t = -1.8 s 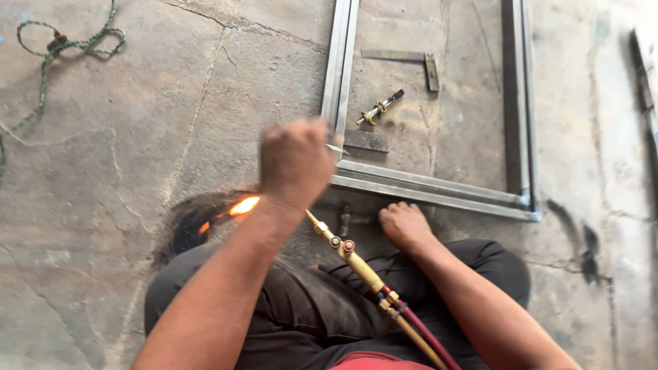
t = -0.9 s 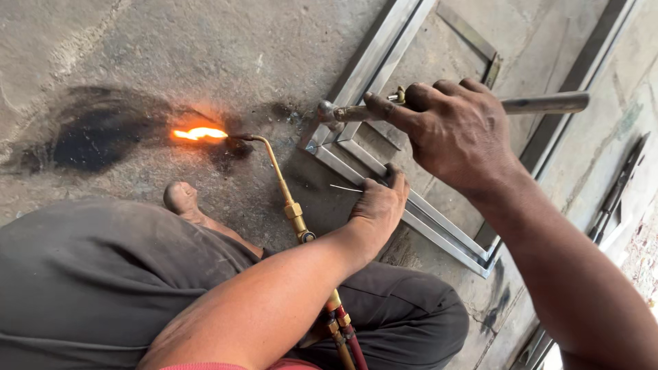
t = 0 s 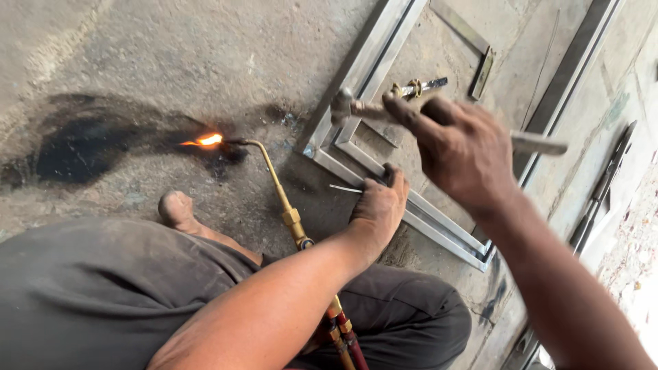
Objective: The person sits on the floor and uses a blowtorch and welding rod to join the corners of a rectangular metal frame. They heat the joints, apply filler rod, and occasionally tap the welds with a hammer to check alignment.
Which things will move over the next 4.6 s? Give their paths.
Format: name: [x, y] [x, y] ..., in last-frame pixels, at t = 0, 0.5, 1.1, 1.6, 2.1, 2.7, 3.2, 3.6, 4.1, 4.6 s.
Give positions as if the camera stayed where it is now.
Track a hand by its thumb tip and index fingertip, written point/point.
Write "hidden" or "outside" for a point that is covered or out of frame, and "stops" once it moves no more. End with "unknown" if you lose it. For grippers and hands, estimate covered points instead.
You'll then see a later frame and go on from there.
brass gas welding torch: [303, 243] [303, 243] [289, 214] [274, 186] [276, 208] [408, 267] [418, 288] stops
ball-peen hammer with wooden handle: [422, 122] [441, 157] [437, 170] stops
thin short filler rod: [353, 190] [344, 184] [355, 151] [368, 111] [379, 195] [396, 326] [416, 332] [415, 331] [411, 322] [411, 321]
left hand: [392, 198]/[396, 174] [390, 199]/[394, 180] [397, 119]/[372, 81] [366, 142]/[346, 101] [310, 179]/[303, 160] [397, 309]/[445, 300] [419, 313]/[465, 308] [422, 307]/[466, 302] [423, 305]/[458, 297] [426, 311]/[455, 298]
right hand: [427, 117]/[388, 99] [438, 180]/[451, 159] [395, 182]/[398, 171] [348, 209]/[346, 198] [282, 232]/[283, 205] [405, 296]/[423, 283] [412, 318]/[423, 308] [415, 321]/[424, 306] [410, 314]/[419, 295] [412, 312]/[420, 291]

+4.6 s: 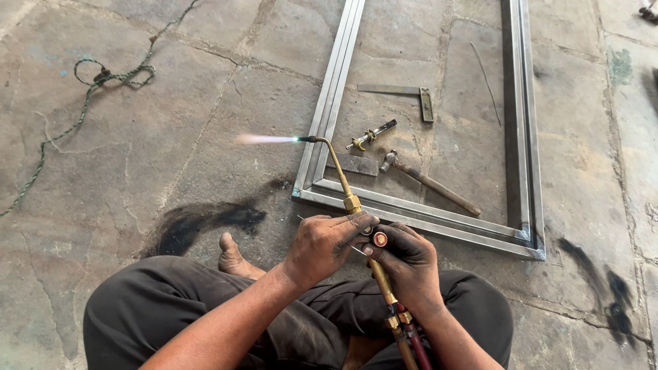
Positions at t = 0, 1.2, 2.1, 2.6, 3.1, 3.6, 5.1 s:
brass gas welding torch: [368, 233] [397, 268] [390, 265] [389, 264] [388, 262] [389, 260] [382, 259]
thin short filler rod: [353, 247] [278, 160] [298, 167] [298, 166] [299, 167] [301, 167] [310, 180]
left hand: [366, 239]/[374, 218] [290, 162]/[289, 156] [301, 169]/[299, 160] [301, 168]/[301, 160] [301, 169]/[300, 161] [302, 170]/[301, 163] [305, 190]/[311, 177]
right hand: [367, 251]/[367, 233] [398, 280]/[396, 253] [392, 275]/[390, 250] [391, 274]/[389, 249] [390, 273]/[388, 249] [391, 272]/[390, 246] [385, 271]/[380, 245]

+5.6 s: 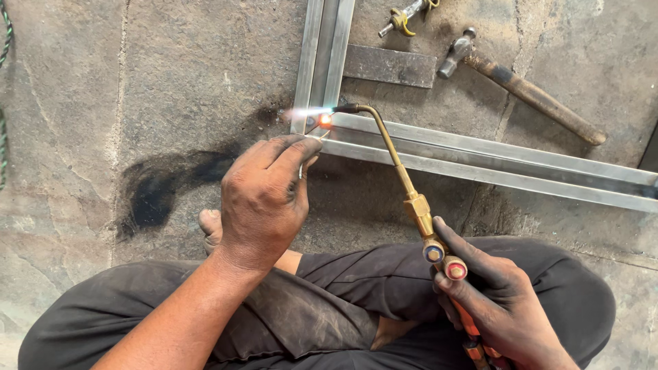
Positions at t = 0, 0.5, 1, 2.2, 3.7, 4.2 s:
brass gas welding torch: [440, 256] [430, 254] [430, 253] [430, 252] [428, 254] [474, 261]
thin short filler rod: [308, 146] [296, 141] [295, 138] [301, 136] [290, 134] [254, 126]
left hand: [310, 159]/[317, 142] [300, 144]/[300, 126] [304, 146]/[302, 129] [303, 142]/[299, 126] [298, 138]/[296, 125] [260, 131]/[251, 123]
right hand: [444, 279]/[437, 227] [433, 274]/[428, 225] [431, 272]/[428, 222] [433, 271]/[428, 223] [429, 273]/[423, 224] [466, 281]/[463, 214]

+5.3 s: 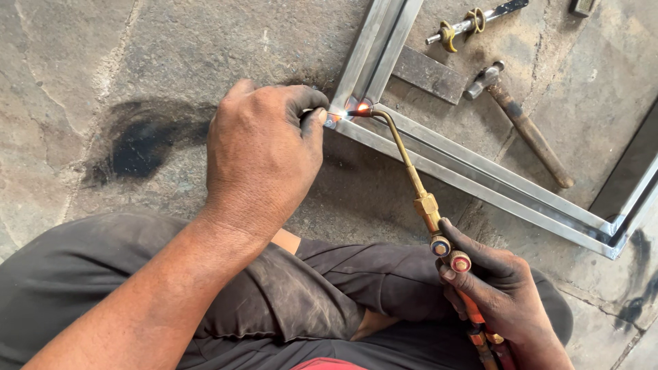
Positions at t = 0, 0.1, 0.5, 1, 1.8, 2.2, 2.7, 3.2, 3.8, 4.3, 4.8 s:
brass gas welding torch: [446, 250] [450, 247] [485, 266] [445, 280] [352, 254] [365, 246] stops
ball-peen hammer with wooden handle: [517, 117] [517, 117] [517, 117] [517, 117] [517, 117] [518, 117] [539, 140] [442, 170] [445, 176] [414, 173] [460, 161]
thin short filler rod: [317, 111] [321, 108] [325, 87] [301, 108] [263, 142] hidden hidden hidden outside outside outside
left hand: [323, 114]/[321, 108] [324, 111]/[323, 104] [335, 90]/[329, 82] [367, 245]/[411, 234] [360, 207]/[355, 201] outside [423, 32]/[383, 10] [430, 24]/outside [422, 34]/[386, 8] [423, 38]/[391, 11] [419, 32]/outside
right hand: [449, 271]/[444, 228] [453, 267]/[452, 223] [485, 297]/[475, 226] [440, 304]/[470, 245] [354, 269]/[368, 258] [505, 145]/[536, 122] [528, 153]/[550, 131] [462, 196]/[465, 147] [458, 196]/[465, 150] [436, 193]/[423, 152] [464, 177]/[477, 135]

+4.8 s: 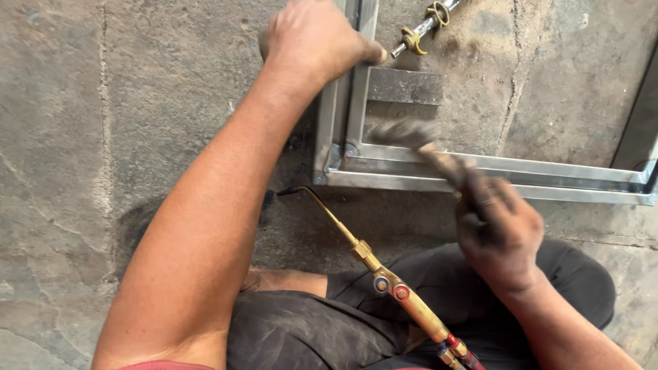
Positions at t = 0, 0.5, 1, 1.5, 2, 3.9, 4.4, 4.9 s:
brass gas welding torch: [389, 284] [389, 284] [389, 284] [389, 284] [389, 284] [394, 291] [448, 288] [510, 351]
ball-peen hammer with wooden handle: [459, 175] [479, 155] [511, 139] [479, 143] [453, 179] [472, 243] stops
thin short filler rod: [303, 26] [257, 36] [243, 28] [230, 39] [239, 32] hidden outside outside
left hand: [380, 58]/[329, 33] [376, 55]/[323, 21] [366, 56]/[316, 32] [357, 58]/[298, 29] [362, 56]/[310, 24] unknown
right hand: [467, 195]/[467, 157] [473, 172]/[491, 136] [502, 161]/[526, 125] [476, 164]/[490, 134] [459, 192]/[463, 160] [394, 310]/[399, 290] [442, 309]/[452, 284] [480, 348]/[497, 323]

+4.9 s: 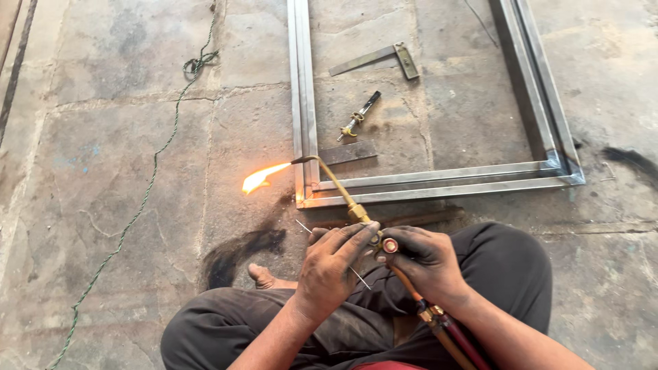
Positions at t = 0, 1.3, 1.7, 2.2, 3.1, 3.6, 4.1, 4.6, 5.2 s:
brass gas welding torch: [380, 239] [377, 259] [380, 255] [383, 253] [420, 219] [419, 220] [436, 188] [424, 206] [438, 180]
thin short filler rod: [334, 255] [341, 266] [345, 260] [341, 253] [279, 176] [290, 177] [275, 167] [257, 177] [338, 201]
left hand: [368, 253]/[375, 223] [369, 271]/[370, 247] [369, 263]/[373, 241] [370, 262]/[375, 236] [288, 172]/[283, 164] [299, 175]/[294, 168] [282, 164]/[279, 161] [259, 172]/[258, 170] [368, 209]/[367, 186]
right hand: [382, 258]/[383, 235] [385, 270]/[382, 247] [388, 267]/[384, 245] [393, 270]/[387, 225] [429, 230]/[416, 207] [431, 232]/[416, 209] [439, 200]/[433, 175] [425, 218]/[421, 190] [439, 193]/[438, 164]

